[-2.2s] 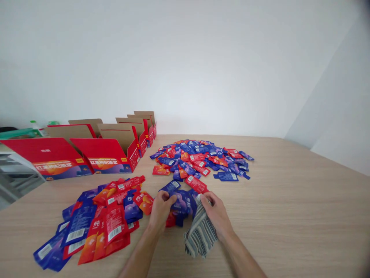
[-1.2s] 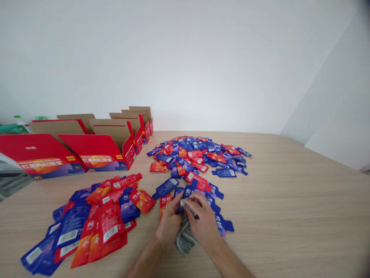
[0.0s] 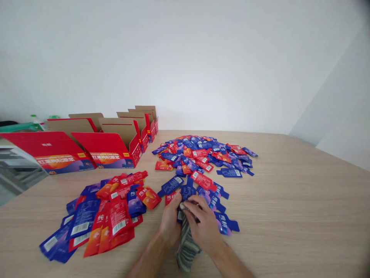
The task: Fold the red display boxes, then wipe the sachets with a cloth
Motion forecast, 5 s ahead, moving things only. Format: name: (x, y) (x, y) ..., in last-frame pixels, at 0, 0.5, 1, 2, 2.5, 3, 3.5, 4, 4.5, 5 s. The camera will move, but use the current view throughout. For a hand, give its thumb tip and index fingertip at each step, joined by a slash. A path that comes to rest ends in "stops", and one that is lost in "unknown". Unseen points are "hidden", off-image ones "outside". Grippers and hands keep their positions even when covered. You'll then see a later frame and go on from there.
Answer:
grey striped cloth: (187, 246) (197, 231) (190, 242) (188, 239) (191, 239) (193, 239) (194, 235) (195, 245) (193, 240) (188, 247)
blue sachet: (186, 198) (188, 211) (161, 185) (140, 204) stops
red sachet: (170, 198) (170, 198) (170, 198) (176, 200) (186, 205) (187, 209) (189, 211) (185, 204) (184, 205) (188, 209)
left hand: (182, 195)/(188, 193) (189, 199)/(192, 195) (167, 190)/(165, 180) (176, 194)/(176, 186) (188, 204)/(189, 190) (191, 230)/(197, 192) (190, 230)/(196, 193) (184, 196)/(187, 191) (183, 197)/(181, 188) unknown
right hand: (190, 210)/(184, 205) (199, 198)/(195, 196) (192, 205)/(188, 203) (192, 207)/(188, 203) (196, 203)/(191, 198) (198, 200)/(194, 196) (198, 202)/(192, 197) (194, 208)/(187, 207) (197, 202)/(194, 200) (191, 210)/(183, 206)

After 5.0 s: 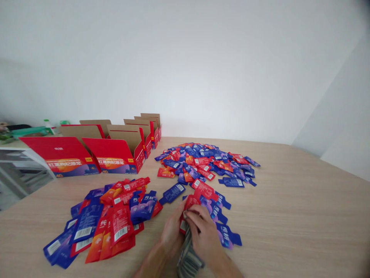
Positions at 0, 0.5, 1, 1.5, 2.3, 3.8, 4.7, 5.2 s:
grey striped cloth: (189, 257) (199, 240) (194, 243) (188, 260) (190, 257) (189, 254) (195, 247) (194, 246)
red sachet: (190, 216) (192, 221) (189, 223) (168, 194) (158, 208) stops
blue sachet: (173, 193) (173, 193) (173, 193) (173, 193) (176, 195) (187, 214) (185, 212) (185, 201)
right hand: (192, 218)/(185, 214) (203, 206)/(199, 202) (201, 208)/(198, 204) (187, 222)/(182, 220) (191, 216)/(187, 216) (192, 217)/(185, 213) (200, 210)/(194, 209) (199, 210)/(195, 207)

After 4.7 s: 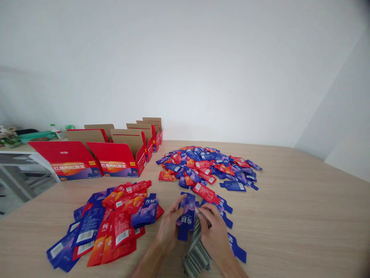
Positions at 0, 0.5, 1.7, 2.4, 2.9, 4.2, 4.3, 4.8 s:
grey striped cloth: (197, 251) (195, 250) (192, 251) (198, 253) (200, 253) (192, 248) (189, 253) (192, 255)
blue sachet: (186, 215) (186, 204) (187, 227) (159, 194) (143, 209) stops
blue sachet: (186, 210) (186, 210) (186, 210) (186, 210) (191, 211) (193, 209) (194, 206) (200, 206)
left hand: (185, 211)/(184, 195) (187, 208)/(193, 211) (190, 211)/(197, 211) (162, 204)/(163, 192) (188, 229)/(202, 214) (192, 214)/(194, 201) (192, 215)/(193, 199) (195, 225)/(199, 204)
right hand: (201, 214)/(196, 212) (200, 214)/(196, 210) (198, 214)/(193, 212) (200, 215)/(196, 213) (202, 213)/(199, 213) (199, 215)/(195, 210) (194, 220)/(190, 211) (198, 217)/(194, 210)

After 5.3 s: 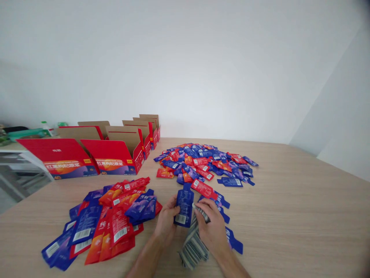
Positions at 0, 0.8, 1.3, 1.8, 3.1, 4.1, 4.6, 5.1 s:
grey striped cloth: (194, 244) (192, 245) (198, 236) (196, 252) (204, 260) (203, 256) (199, 253) (192, 249)
blue sachet: (184, 206) (188, 213) (192, 220) (186, 216) (144, 202) stops
blue sachet: (233, 241) (233, 241) (233, 241) (233, 241) (233, 241) (189, 210) (183, 216) (188, 217)
left hand: (183, 210)/(185, 194) (185, 203)/(192, 204) (192, 208)/(198, 208) (186, 204)/(192, 202) (199, 227)/(204, 217) (184, 212)/(183, 212) (186, 206)/(186, 209) (187, 205)/(193, 203)
right hand: (199, 209)/(196, 206) (195, 213)/(190, 209) (203, 204)/(201, 201) (196, 211)/(191, 209) (205, 216)/(199, 217) (205, 215)/(201, 215) (200, 214)/(196, 213) (194, 214)/(190, 211)

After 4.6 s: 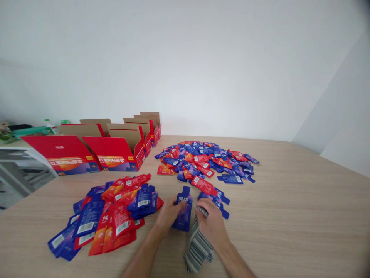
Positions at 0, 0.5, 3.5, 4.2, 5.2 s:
grey striped cloth: (198, 246) (192, 242) (196, 254) (196, 253) (202, 243)
blue sachet: (183, 210) (187, 211) (185, 210) (153, 191) (169, 195)
left hand: (187, 202)/(187, 204) (188, 200)/(193, 199) (184, 200)/(194, 202) (164, 198)/(163, 188) unknown
right hand: (200, 209)/(196, 208) (194, 209)/(190, 206) (193, 211)/(188, 211) (196, 212)/(191, 212) (205, 205)/(200, 205)

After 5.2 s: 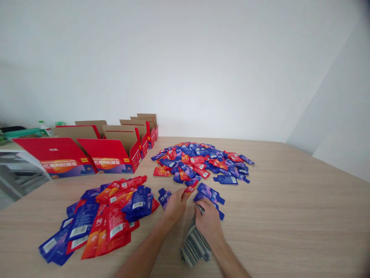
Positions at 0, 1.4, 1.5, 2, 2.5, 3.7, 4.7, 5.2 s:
grey striped cloth: (195, 243) (182, 261) (184, 244) (176, 253) (181, 256) (195, 253) (194, 244) (185, 245)
red sachet: hidden (181, 201) (179, 208) (176, 209) (184, 203) (163, 204) stops
blue sachet: (211, 206) (211, 206) (211, 206) (211, 206) (211, 206) (211, 206) (190, 191) (188, 201)
right hand: (199, 206)/(194, 206) (177, 223)/(170, 223) (186, 212)/(181, 208) (180, 218)/(175, 213) (182, 216)/(174, 213) (198, 214)/(191, 214) (198, 207)/(193, 208) (188, 210)/(182, 207)

